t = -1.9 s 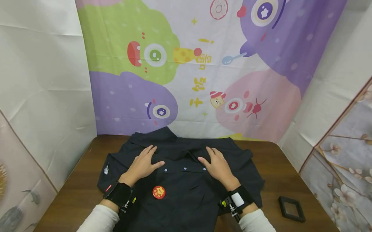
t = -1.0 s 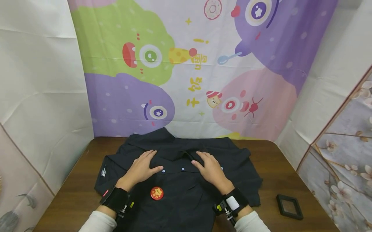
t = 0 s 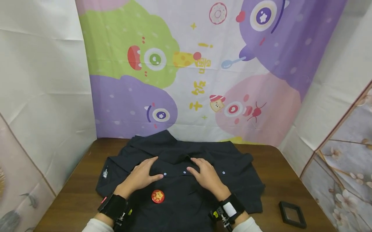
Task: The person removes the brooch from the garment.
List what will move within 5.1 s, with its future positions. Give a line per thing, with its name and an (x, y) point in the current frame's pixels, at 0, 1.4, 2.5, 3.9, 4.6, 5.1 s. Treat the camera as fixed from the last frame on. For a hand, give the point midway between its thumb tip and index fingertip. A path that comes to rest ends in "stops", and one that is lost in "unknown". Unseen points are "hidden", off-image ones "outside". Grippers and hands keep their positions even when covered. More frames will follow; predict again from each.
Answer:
left hand: (160, 164) (157, 172) (158, 179) (158, 186) (157, 187) (157, 189)
right hand: (187, 161) (177, 168) (171, 173) (166, 179) (163, 182) (162, 183)

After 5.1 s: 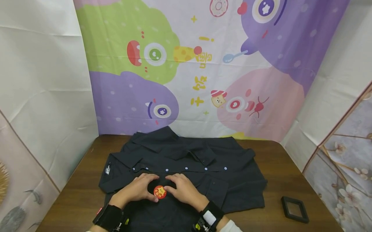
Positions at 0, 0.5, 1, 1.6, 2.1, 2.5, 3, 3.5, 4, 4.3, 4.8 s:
right hand: (164, 179) (163, 182) (161, 184) (159, 187) stops

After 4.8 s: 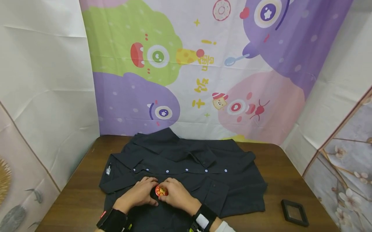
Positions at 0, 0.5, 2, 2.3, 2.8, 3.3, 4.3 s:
round red brooch with yellow star: (162, 191) (163, 190) (165, 189) (165, 189) (168, 188) (168, 187) (168, 184)
left hand: (159, 192) (158, 192) (160, 188) (161, 186) (163, 184) (165, 183) (165, 180)
right hand: (159, 189) (160, 189) (162, 188) (163, 187) (165, 186) (166, 185) (165, 182)

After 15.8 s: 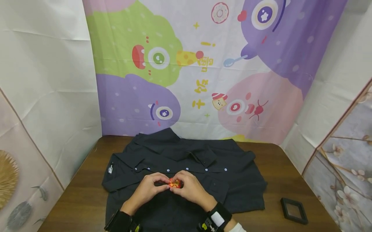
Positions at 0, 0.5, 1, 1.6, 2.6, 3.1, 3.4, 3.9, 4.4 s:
round red brooch with yellow star: (176, 184) (175, 183) (176, 181) (177, 179) (178, 177) (179, 176) (181, 175) (184, 173) (187, 172)
left hand: (169, 180) (169, 181) (170, 178) (171, 176) (172, 174) (171, 174) stops
right hand: (171, 182) (171, 183) (172, 180) (173, 178) (174, 176) (174, 175) (176, 175) (179, 173) (182, 171)

